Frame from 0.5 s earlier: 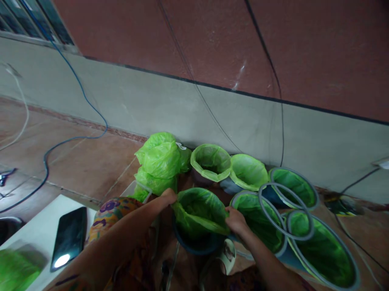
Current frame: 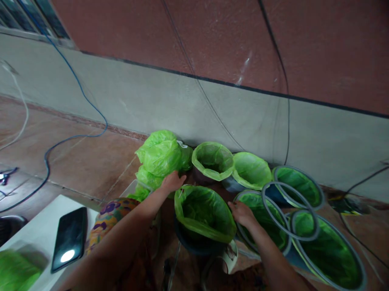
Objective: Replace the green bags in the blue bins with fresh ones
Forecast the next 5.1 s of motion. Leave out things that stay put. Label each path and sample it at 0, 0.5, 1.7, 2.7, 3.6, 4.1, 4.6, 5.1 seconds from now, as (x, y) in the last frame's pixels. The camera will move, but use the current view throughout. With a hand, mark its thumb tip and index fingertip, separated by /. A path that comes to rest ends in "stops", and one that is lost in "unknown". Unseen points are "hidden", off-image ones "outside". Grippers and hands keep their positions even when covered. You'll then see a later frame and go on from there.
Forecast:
green drawstring bag: (204, 212) (204, 209) (205, 207) (204, 207) stops
right hand: (228, 203)/(230, 206) (228, 206)/(225, 201) (234, 192)/(230, 190) (231, 191)/(229, 191) (230, 211)/(226, 206) (232, 209)/(230, 211) (228, 200)/(227, 198) (228, 192)/(224, 185)

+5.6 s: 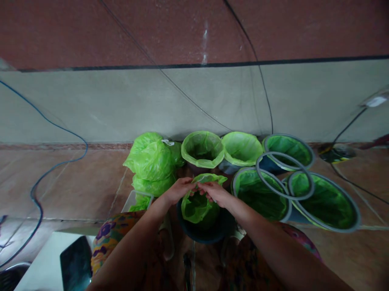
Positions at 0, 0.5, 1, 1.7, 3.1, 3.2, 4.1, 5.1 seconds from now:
green drawstring bag: (201, 205) (202, 202) (203, 204) (203, 205) (205, 217) (205, 217) (203, 210) (201, 211)
left hand: (199, 187)/(199, 187) (194, 185)/(196, 180) (197, 192)/(200, 181) (191, 169)/(194, 159) (216, 204)/(225, 206) (219, 207)/(223, 209) (207, 193)/(211, 195) (207, 186)/(208, 189)

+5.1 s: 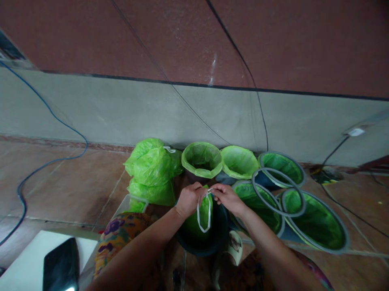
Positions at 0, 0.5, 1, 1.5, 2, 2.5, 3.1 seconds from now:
left hand: (205, 194)/(207, 197) (199, 194)/(200, 197) (202, 191)/(200, 197) (213, 200)/(213, 197) (211, 194)/(208, 197) (208, 196)/(205, 196) (204, 195)/(207, 192)
right hand: (210, 191)/(208, 193) (222, 194)/(224, 200) (220, 190)/(222, 197) (212, 190)/(211, 194) (207, 196)/(205, 196) (208, 203)/(210, 208) (206, 196)/(204, 200)

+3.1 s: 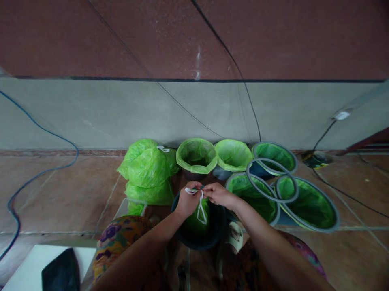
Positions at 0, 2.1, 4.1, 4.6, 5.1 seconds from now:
green drawstring bag: (198, 216) (201, 217) (188, 221) (138, 141) (132, 149)
left hand: (200, 192)/(202, 188) (200, 198)/(196, 184) (181, 193)/(180, 184) (127, 174)/(124, 166) (147, 172)/(149, 167)
right hand: (202, 192)/(201, 196) (205, 205)/(203, 205) (198, 204)/(194, 202) (144, 139)/(152, 123) (179, 207)/(177, 204)

